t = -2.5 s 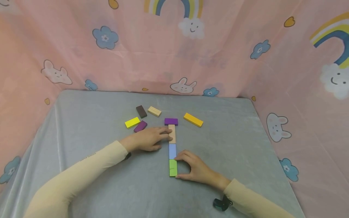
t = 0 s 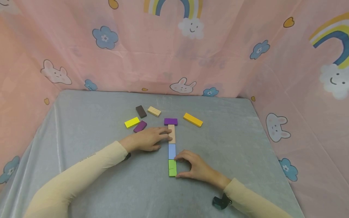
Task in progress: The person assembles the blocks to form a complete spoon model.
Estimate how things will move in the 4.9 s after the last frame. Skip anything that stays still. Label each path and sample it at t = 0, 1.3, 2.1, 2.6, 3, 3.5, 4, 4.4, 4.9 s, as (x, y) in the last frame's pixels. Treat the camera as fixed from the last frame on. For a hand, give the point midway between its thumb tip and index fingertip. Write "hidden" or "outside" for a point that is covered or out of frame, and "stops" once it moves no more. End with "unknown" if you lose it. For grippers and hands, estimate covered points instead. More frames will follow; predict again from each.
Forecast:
long yellow-orange block: (193, 119) (193, 119) (193, 119) (193, 119) (193, 119) (191, 118) (184, 115) (177, 114) (172, 113)
right hand: (180, 168) (200, 126) (204, 124) (204, 124) (205, 123) (204, 122) (197, 117) (190, 114) (185, 113)

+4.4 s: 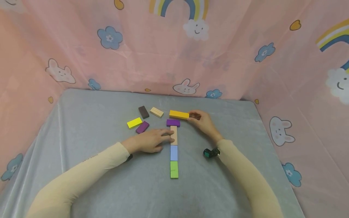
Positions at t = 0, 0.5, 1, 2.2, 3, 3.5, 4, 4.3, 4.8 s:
right hand: (193, 116) (188, 115) (187, 115) (186, 117) (186, 117) (186, 117) (186, 117) (186, 116) (179, 108)

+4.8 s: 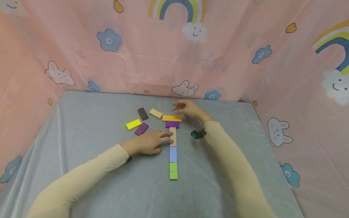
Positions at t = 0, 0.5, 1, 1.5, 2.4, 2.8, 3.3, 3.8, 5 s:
left hand: (173, 145) (173, 145) (173, 145) (174, 163) (173, 165) unknown
right hand: (178, 109) (169, 108) (167, 110) (166, 109) (161, 114) (160, 114) (159, 114) (159, 112) (161, 114)

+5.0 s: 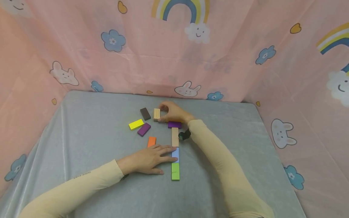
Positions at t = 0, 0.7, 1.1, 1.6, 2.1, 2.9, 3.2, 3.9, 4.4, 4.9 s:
striped wooden block: (157, 114) (178, 108) (185, 110) stops
right hand: (164, 115) (184, 108) (191, 110) (190, 111) (190, 111) (189, 112) (190, 112) (189, 112) (190, 112) (190, 117)

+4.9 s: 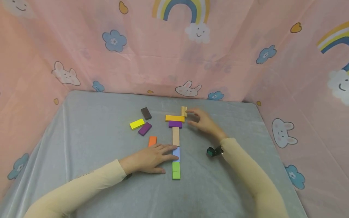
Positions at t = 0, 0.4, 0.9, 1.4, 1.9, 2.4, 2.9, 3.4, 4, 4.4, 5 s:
bright yellow block: (137, 124) (137, 124) (137, 124) (137, 124) (137, 124) (137, 124) (138, 123) (137, 123) (158, 111) (171, 109) (174, 111)
left hand: (177, 164) (177, 161) (166, 147) (155, 131) (145, 122) (140, 124) (140, 126) (139, 124) (159, 112) (173, 109) (176, 111)
right hand: (191, 117) (187, 131) (183, 146) (183, 149) stops

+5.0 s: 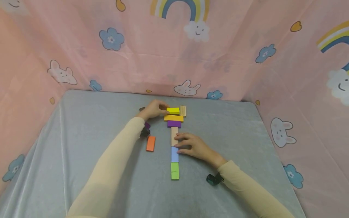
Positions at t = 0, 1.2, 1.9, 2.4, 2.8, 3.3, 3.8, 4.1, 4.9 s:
left hand: (174, 110) (175, 111) (176, 112) (173, 107) (160, 115) (147, 128) (146, 132) (146, 132) (150, 123)

